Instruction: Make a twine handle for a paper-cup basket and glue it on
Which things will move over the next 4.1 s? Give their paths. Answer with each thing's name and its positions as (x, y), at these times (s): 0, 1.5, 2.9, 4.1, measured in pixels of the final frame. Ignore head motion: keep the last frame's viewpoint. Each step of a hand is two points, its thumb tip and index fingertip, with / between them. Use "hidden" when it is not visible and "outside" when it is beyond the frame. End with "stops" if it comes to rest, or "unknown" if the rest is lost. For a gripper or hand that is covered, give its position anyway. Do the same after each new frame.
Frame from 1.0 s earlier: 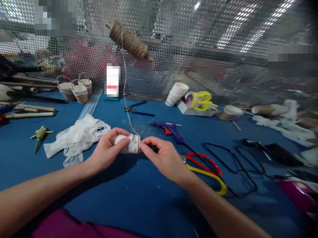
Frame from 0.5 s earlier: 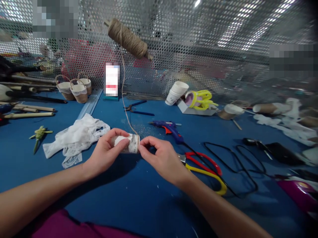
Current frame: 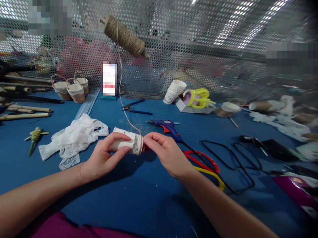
white printed paper cup: (127, 141) (128, 146) (123, 146) (123, 146)
blue hot glue gun: (166, 126) (166, 125) hidden (180, 155)
strand of jute twine: (123, 108) (113, 111) stops
left hand: (127, 147)/(129, 141) (131, 144)/(133, 139) (125, 134)/(125, 139) (125, 135)/(125, 140)
right hand: (143, 137)/(142, 146) (165, 123)/(163, 122) unknown

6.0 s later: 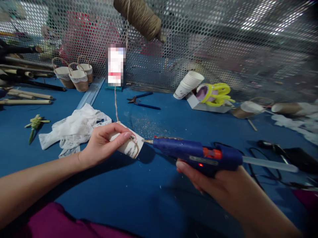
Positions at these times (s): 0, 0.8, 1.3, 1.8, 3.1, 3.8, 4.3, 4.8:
blue hot glue gun: hidden (200, 161) (198, 161) (196, 152) (193, 146) (192, 143) (188, 147) (194, 142)

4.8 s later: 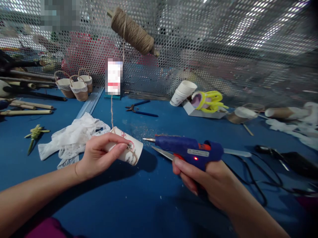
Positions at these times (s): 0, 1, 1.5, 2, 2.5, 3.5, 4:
white printed paper cup: (126, 147) (128, 142) stops
blue hot glue gun: (190, 150) (194, 155) (194, 153) (190, 149) (188, 155) (187, 156) (187, 150)
right hand: (172, 157)/(176, 173) (177, 163)/(185, 184) (176, 160)/(175, 171) (174, 157)/(172, 169) (172, 159)/(170, 173) (172, 162)/(168, 173) (169, 155)/(168, 167)

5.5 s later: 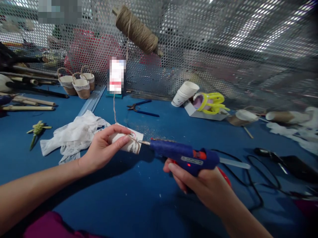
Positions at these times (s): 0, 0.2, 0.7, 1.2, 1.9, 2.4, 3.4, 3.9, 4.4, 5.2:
white printed paper cup: (127, 139) (127, 139) (127, 138) (130, 140) (131, 144) (132, 146) (132, 150) (132, 150) (132, 147) (131, 145)
blue hot glue gun: (185, 156) (184, 158) (185, 158) (182, 142) (174, 126) (171, 128) stops
strand of jute twine: (114, 107) (115, 107) (115, 106) (117, 106) (118, 106) (134, 101) (144, 101) (143, 102) (141, 102) (138, 101)
left hand: (129, 137)/(131, 135) (129, 136)/(130, 134) (129, 138)/(132, 135) (129, 145)/(133, 141) (133, 150)/(136, 145) (134, 150)/(136, 139) (135, 148)/(136, 143) (136, 148)/(136, 144) (135, 148)/(136, 144) (133, 147)/(134, 143)
right hand: (169, 163)/(165, 171) (167, 166)/(167, 177) (170, 162)/(167, 171) (170, 150)/(166, 156) (169, 126)/(172, 129) (133, 118)/(130, 126) (152, 129)/(150, 135) (145, 132)/(147, 134) (143, 132)/(147, 135) (143, 133)/(145, 138)

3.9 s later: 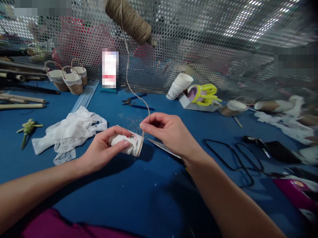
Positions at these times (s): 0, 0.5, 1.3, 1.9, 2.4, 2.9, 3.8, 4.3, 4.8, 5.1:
white printed paper cup: (127, 143) (126, 141) (125, 139) (124, 138) (125, 137) (118, 132) (122, 128) (123, 128) (124, 127) (121, 134)
strand of jute twine: (136, 95) (134, 95) (131, 94) (130, 95) (129, 94) (122, 95) (119, 95) (120, 94) (122, 92) (118, 97)
left hand: (130, 141)/(131, 137) (129, 141)/(131, 137) (127, 140)/(129, 136) (126, 137)/(127, 133) (125, 147)/(130, 139) (122, 125)/(120, 123) (124, 138)/(125, 133) (126, 143)/(128, 139) (121, 131)/(122, 114) (124, 133)/(129, 122)
right hand: (139, 125)/(142, 126) (137, 125)/(141, 128) (137, 126)/(140, 131) (135, 125)/(139, 132) (134, 127)/(139, 130) (132, 131)/(133, 134) (137, 127)/(138, 130) (138, 129)/(140, 131) (137, 132)/(139, 133) (134, 140)/(136, 142)

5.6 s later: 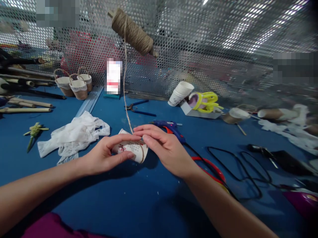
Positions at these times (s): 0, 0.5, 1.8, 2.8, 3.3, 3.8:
white printed paper cup: (132, 147) (129, 144) (126, 145) stops
blue hot glue gun: (167, 126) (168, 125) (191, 164) (188, 166) (187, 168) (187, 169)
strand of jute twine: (126, 106) (122, 105) (119, 108) stops
left hand: (132, 154)/(141, 139) (131, 149)/(137, 138) (130, 140)/(131, 136) stops
right hand: (143, 135)/(133, 137) (162, 122)/(161, 118) (174, 171)/(173, 167) (173, 167)/(176, 175) (172, 167)/(174, 176) (173, 170)/(177, 177)

